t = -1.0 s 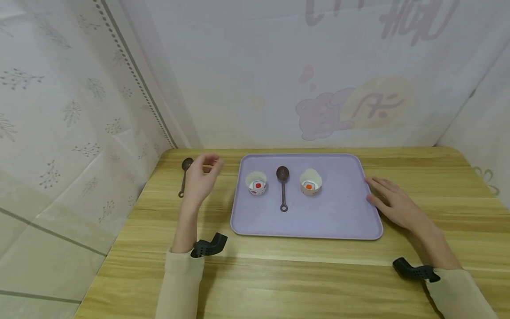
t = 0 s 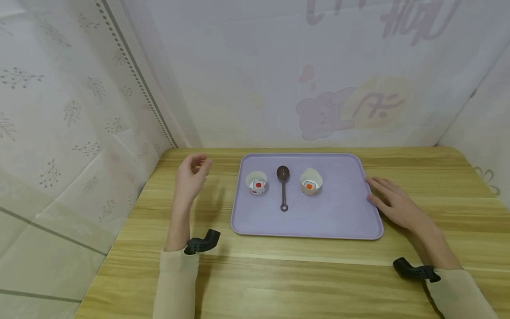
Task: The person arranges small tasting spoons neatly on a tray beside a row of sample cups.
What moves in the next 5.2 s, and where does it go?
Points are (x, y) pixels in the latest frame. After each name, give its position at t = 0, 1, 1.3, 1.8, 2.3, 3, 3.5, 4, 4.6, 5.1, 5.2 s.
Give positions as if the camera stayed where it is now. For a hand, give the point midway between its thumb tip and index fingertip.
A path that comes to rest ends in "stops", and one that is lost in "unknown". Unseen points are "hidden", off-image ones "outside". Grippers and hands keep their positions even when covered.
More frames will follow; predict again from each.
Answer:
left hand: (201, 158) (189, 162) (187, 163) (181, 166) (178, 168) (175, 172) (173, 174) (172, 177) (170, 180) (173, 186) (173, 185)

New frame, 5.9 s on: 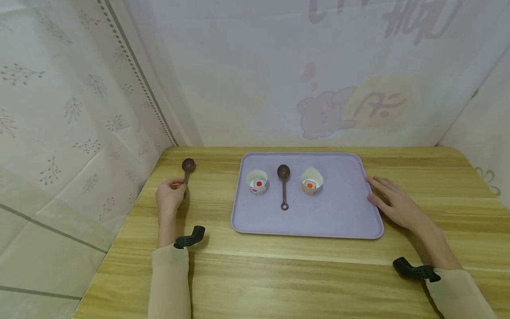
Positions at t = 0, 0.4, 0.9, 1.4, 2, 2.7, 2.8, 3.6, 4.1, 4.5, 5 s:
dark brown tasting spoon: (186, 176) (187, 177) (189, 175) (188, 171) (190, 166) (192, 159) (193, 158) (200, 154) (204, 151) (209, 149) (213, 146)
left hand: (176, 184) (178, 183) (179, 182) (181, 179) (183, 174) (185, 167) (186, 166) (193, 162) (197, 159) (202, 156) (206, 154)

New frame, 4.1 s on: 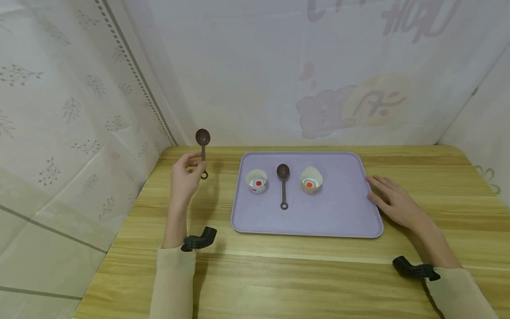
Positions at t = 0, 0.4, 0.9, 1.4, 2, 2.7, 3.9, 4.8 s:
dark brown tasting spoon: (203, 151) (208, 149) (212, 146) (212, 145) (223, 144) (235, 146) (250, 150) (259, 151)
left hand: (196, 158) (201, 156) (205, 154) (206, 153) (217, 154) (229, 156) (245, 161) (253, 161)

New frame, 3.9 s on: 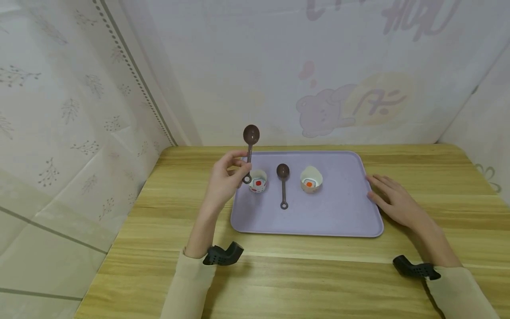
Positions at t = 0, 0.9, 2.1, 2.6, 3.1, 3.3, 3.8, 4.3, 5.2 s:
dark brown tasting spoon: (249, 150) (259, 151) (268, 150) (270, 149) (274, 149) (275, 148) (280, 148) (288, 149) (304, 152)
left hand: (244, 160) (252, 161) (261, 160) (265, 160) (268, 158) (270, 158) (275, 158) (283, 158) (300, 161)

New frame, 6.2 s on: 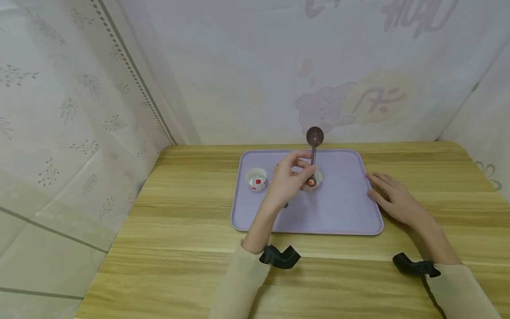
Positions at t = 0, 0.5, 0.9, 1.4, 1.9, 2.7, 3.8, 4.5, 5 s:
dark brown tasting spoon: (314, 152) (318, 154) (324, 154) (326, 155) (332, 157) (337, 163) (342, 169) (340, 172) (340, 175)
left hand: (309, 162) (314, 162) (320, 164) (323, 164) (329, 167) (333, 171) (338, 177) (337, 181) (336, 183)

